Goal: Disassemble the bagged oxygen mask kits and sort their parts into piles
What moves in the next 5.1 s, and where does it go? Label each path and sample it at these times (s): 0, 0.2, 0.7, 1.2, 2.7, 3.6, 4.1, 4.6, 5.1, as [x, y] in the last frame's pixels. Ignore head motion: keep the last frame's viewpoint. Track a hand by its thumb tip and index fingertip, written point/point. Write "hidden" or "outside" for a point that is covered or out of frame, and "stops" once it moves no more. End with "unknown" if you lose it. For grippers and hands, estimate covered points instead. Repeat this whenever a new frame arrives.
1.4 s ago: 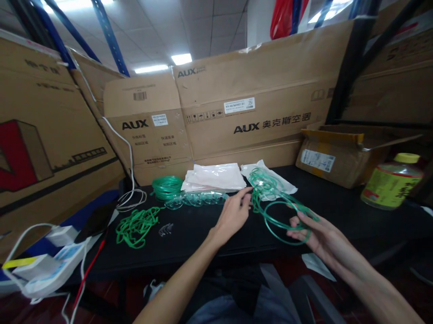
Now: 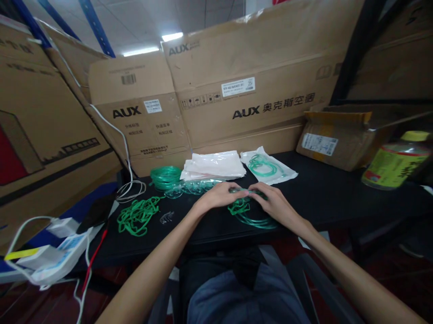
coiled green oxygen tubing: [258, 216] [258, 216] [258, 218] [256, 217] [257, 213] [259, 223] [259, 217] [249, 190] [169, 157]
clear oxygen mask: [238, 193] [239, 195] [240, 194] [240, 193] [207, 210] [211, 210] stops
green elastic strap: [238, 207] [237, 206] [240, 208] [241, 210] hidden hidden hidden [209, 220] [209, 220]
left hand: [249, 192]/[244, 194] [246, 193]/[246, 196] [246, 195]/[248, 193] [242, 192]/[242, 188] [245, 201]/[247, 190] [254, 204]/[253, 198] [251, 198]/[255, 191] [238, 175]/[241, 170] [159, 154]/[161, 155]
right hand: [249, 194]/[246, 193] [249, 195]/[248, 195] [250, 196]/[248, 200] [250, 193]/[250, 199] [258, 198]/[254, 193] [260, 205]/[260, 204] [256, 196]/[255, 199] [263, 173]/[258, 169] [270, 185]/[264, 186]

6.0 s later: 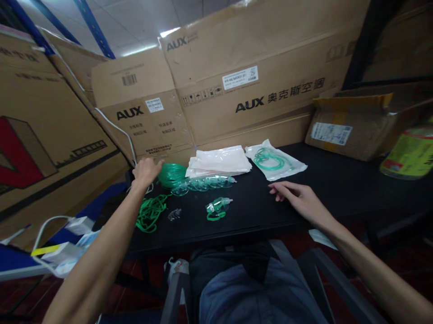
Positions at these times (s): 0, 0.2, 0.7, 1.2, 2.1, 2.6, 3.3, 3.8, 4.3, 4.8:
clear oxygen mask: [219, 205] [219, 205] [225, 191] [236, 191] [233, 193] [242, 187] [234, 198] [238, 200] [241, 198] [236, 202]
green elastic strap: [216, 216] [216, 216] [221, 197] [220, 191] [212, 210] [230, 202] [214, 224] [219, 214] [219, 204] [217, 217]
metal nose clip: [210, 208] [210, 208] [228, 189] hidden hidden hidden hidden hidden hidden hidden
left hand: [165, 161]/[157, 163] [186, 175]/[184, 174] [227, 197]/[226, 187] [208, 191]/[213, 187] [210, 194]/[225, 194] [223, 212]/[232, 189] [225, 203]/[227, 206] [218, 197]/[220, 202] [208, 190]/[210, 194] [229, 203]/[227, 208]
right hand: [274, 185]/[268, 188] [270, 185]/[264, 190] [228, 197]/[225, 188] [236, 186]/[234, 187] [231, 190]/[231, 193] [243, 181]/[243, 183] [224, 207]/[222, 182] [233, 207]/[232, 200] [234, 203]/[236, 194] [231, 212]/[226, 197]

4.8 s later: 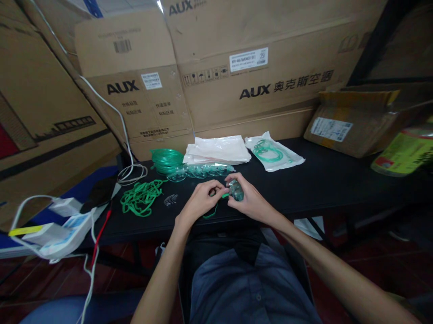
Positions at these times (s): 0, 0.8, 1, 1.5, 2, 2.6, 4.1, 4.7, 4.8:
clear oxygen mask: [235, 190] [237, 186] [237, 186] [235, 190] [236, 187] [246, 180] [247, 179] [245, 180] [242, 182]
green elastic strap: [215, 203] [214, 206] [217, 206] [216, 208] [214, 213] [209, 219] [230, 205] [158, 174] [135, 162]
left hand: [228, 190]/[226, 195] [226, 188]/[225, 193] [224, 190]/[227, 193] [225, 194]/[227, 195] [223, 196]/[222, 200] [214, 189]/[214, 192] [234, 206]/[232, 207] [176, 170]/[175, 172] [154, 168]/[153, 170]
right hand: [231, 198]/[227, 183] [232, 193]/[228, 178] [233, 193]/[228, 178] [231, 195]/[223, 182] [233, 193]/[226, 180] [239, 183]/[241, 167] [248, 179]/[237, 168] [241, 181]/[234, 170] [238, 182]/[233, 172]

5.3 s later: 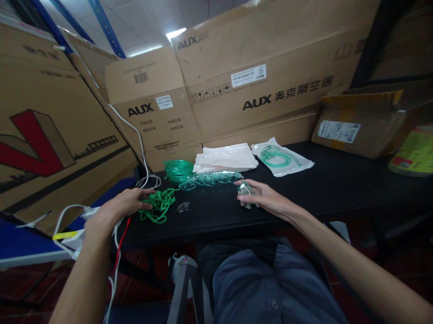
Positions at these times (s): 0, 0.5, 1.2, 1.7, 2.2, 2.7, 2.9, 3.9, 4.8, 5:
clear oxygen mask: [246, 193] [244, 196] [242, 197] [240, 199] [240, 200] [238, 202] [236, 202] [241, 198] stops
metal nose clip: [244, 188] [237, 193] [233, 195] [233, 197] [234, 197] [232, 197] [231, 197] [233, 193] [233, 193] [236, 196]
left hand: [151, 207]/[155, 193] [229, 187]/[230, 198] [234, 191]/[241, 193] [232, 190]/[239, 191] [234, 192]/[239, 192] [237, 195]/[239, 192] [236, 195]/[237, 193] [236, 195]/[235, 196] [235, 195]/[236, 196] [237, 197]/[238, 199]
right hand: [240, 198]/[235, 184] [236, 198]/[235, 190] [233, 196]/[232, 183] [236, 191]/[234, 187] [236, 193]/[233, 189] [238, 193]/[234, 190] [237, 192]/[232, 190] [237, 190]/[234, 189] [237, 191]/[231, 191] [238, 191]/[233, 194]

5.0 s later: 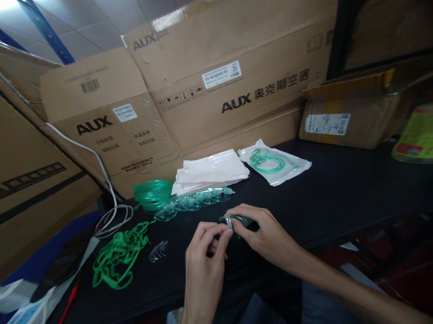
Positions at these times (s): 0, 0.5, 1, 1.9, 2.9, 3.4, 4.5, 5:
clear oxygen mask: [237, 223] [236, 227] [227, 227] [224, 231] [222, 228] [224, 225] stops
metal nose clip: [229, 223] [223, 232] [211, 232] [173, 233] [165, 250] stops
left hand: [229, 232]/[231, 232] [225, 241]/[230, 222] [216, 238]/[216, 219] [182, 237]/[178, 225] unknown
right hand: [230, 222]/[223, 227] [225, 224]/[220, 222] [225, 242]/[216, 219] [222, 241]/[216, 221] [226, 235]/[217, 212] unknown

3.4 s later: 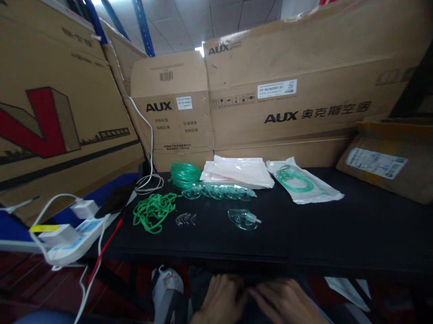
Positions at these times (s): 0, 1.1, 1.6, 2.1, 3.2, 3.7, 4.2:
clear oxygen mask: [244, 219] [244, 219] [244, 219] [240, 216] [243, 191] [252, 189] [252, 189]
left hand: [253, 291]/[248, 297] [221, 280]/[229, 276] [234, 290]/[240, 280] [226, 215]/[231, 216] [235, 189]/[241, 182] [239, 186]/[242, 179] [315, 198]/[309, 184]

